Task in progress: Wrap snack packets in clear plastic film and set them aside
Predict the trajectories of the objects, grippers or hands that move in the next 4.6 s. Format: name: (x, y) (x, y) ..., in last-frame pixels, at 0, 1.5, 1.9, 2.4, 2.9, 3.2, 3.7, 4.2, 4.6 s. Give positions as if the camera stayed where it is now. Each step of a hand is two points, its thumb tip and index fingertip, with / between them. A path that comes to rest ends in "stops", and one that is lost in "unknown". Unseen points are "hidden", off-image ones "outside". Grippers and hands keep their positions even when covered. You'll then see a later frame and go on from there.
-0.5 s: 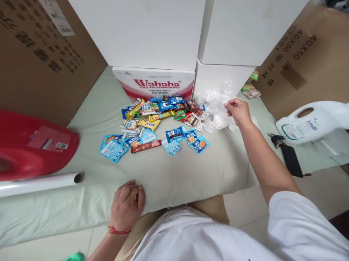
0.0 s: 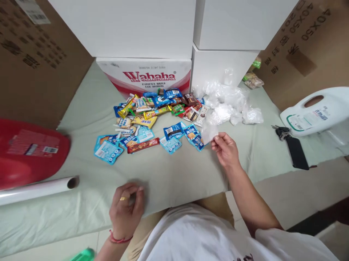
clear plastic film sheet: (209, 133) (177, 150) (178, 153) (178, 150) (180, 166) (172, 180) (172, 183) (181, 176) (174, 172)
left hand: (143, 187)/(144, 189) (171, 143)/(171, 146) (167, 142)/(168, 145) (176, 157)/(179, 147) (161, 154)/(164, 165) (168, 160)/(173, 166) (167, 165)/(173, 170) (174, 166)/(180, 163) (159, 167)/(167, 162)
right hand: (214, 138)/(216, 138) (192, 160)/(186, 159) (199, 176)/(195, 173) (186, 148)/(186, 149) (202, 130)/(204, 131) (178, 158)/(171, 156) (180, 160)/(179, 161) (169, 168)/(174, 171) (182, 163)/(186, 168)

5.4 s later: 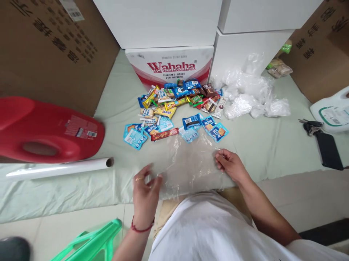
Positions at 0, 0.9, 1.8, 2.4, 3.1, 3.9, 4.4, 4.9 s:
clear plastic film sheet: (188, 165) (204, 165) (194, 168) (194, 168) (194, 168) (194, 168) (193, 172) (187, 155)
dark blue snack packet with barcode: (192, 122) (192, 122) (194, 80) (192, 84) (189, 158) stops
right hand: (214, 154)/(216, 158) (217, 131)/(214, 129) (195, 87)/(193, 75) (196, 90)/(191, 79) (192, 167)/(185, 149) (224, 183)/(217, 178) (221, 185)/(214, 184) (211, 145)/(211, 148)

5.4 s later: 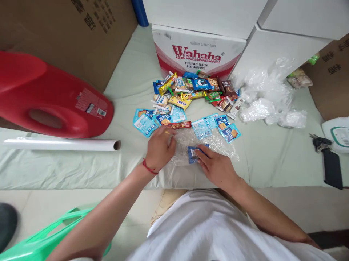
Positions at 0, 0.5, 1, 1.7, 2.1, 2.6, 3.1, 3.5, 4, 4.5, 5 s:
clear plastic film sheet: (201, 149) (200, 149) (210, 150) (206, 151) (209, 153) (214, 162) (212, 161) (202, 150) (196, 149) (191, 153) (194, 157)
dark blue snack packet with barcode: (196, 154) (196, 152) (201, 156) (206, 154) (209, 154) (210, 156) (209, 156) (205, 154) (197, 153) (198, 156) (197, 158)
left hand: (170, 139)/(173, 135) (197, 128)/(196, 128) (202, 153)/(202, 154) (201, 159)/(202, 158) (201, 158)/(205, 160) (204, 160)/(214, 157) (206, 164)/(214, 160) (206, 166)/(208, 165) (192, 133)/(187, 116) (175, 148)/(176, 154) (187, 157)/(186, 156)
right hand: (199, 160)/(193, 152) (200, 158)/(196, 148) (200, 160)/(195, 150) (217, 160)/(209, 155) (219, 145)/(214, 146) (238, 187)/(231, 185) (226, 175)/(228, 179) (213, 154)/(213, 155) (202, 157)/(198, 153) (202, 158)/(197, 156) (204, 158)/(198, 162)

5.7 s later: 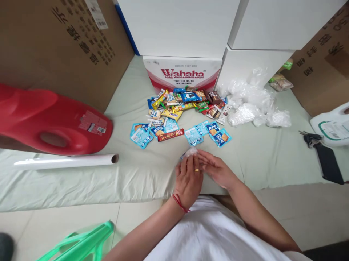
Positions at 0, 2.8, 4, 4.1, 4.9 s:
clear plastic film sheet: (192, 154) (272, 82) stops
dark blue snack packet with barcode: (193, 157) (272, 82) stops
second clear plastic film sheet: hidden (238, 115) (205, 143) (205, 146) (201, 146)
left hand: (198, 171)/(199, 155) (176, 162)/(178, 170) (203, 143)/(202, 145) (200, 142)/(199, 143) (190, 130)/(188, 135)
right hand: (200, 166)/(194, 151) (242, 121)/(237, 119) (207, 144)/(209, 138) (209, 142)/(209, 141) (226, 148)/(226, 152)

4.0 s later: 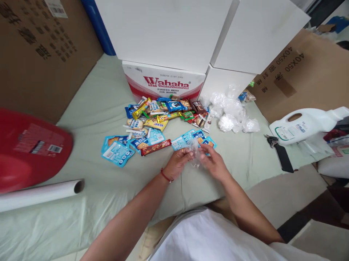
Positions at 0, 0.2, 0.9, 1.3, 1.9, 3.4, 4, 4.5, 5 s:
second clear plastic film sheet: (195, 154) (196, 156) (192, 157) (191, 158) (204, 159) (194, 179) (189, 184) (186, 181) (190, 180)
left hand: (194, 155)/(192, 157) (191, 154)/(189, 154) (179, 142)/(176, 147) (180, 142)/(177, 148) (180, 141)/(177, 146) (178, 171)/(174, 175) (156, 170)/(152, 170) (163, 173)/(158, 176) (163, 180)/(161, 175)
right hand: (198, 155)/(198, 148) (200, 153)/(199, 151) (215, 156)/(214, 160) (200, 148)/(202, 152) (232, 158)/(234, 161) (194, 169)/(194, 171) (214, 166)/(215, 167) (201, 175)/(197, 177) (160, 214)/(151, 201)

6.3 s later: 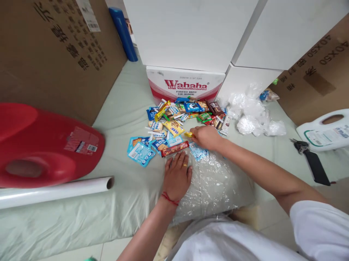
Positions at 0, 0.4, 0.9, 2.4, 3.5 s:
long yellow snack bar: (189, 134) (158, 115) (170, 89) (192, 183) (206, 187)
yellow and gold snack bar: (162, 111) (155, 112) (169, 88) (189, 178) (203, 179)
left hand: (190, 167)/(189, 156) (190, 166)/(188, 156) (190, 166)/(190, 156) (175, 162)/(181, 148) (188, 163)/(189, 156)
right hand: (191, 137)/(193, 134) (161, 106)/(157, 106) (174, 95)/(176, 92) (197, 191)/(194, 172) (212, 166)/(208, 157)

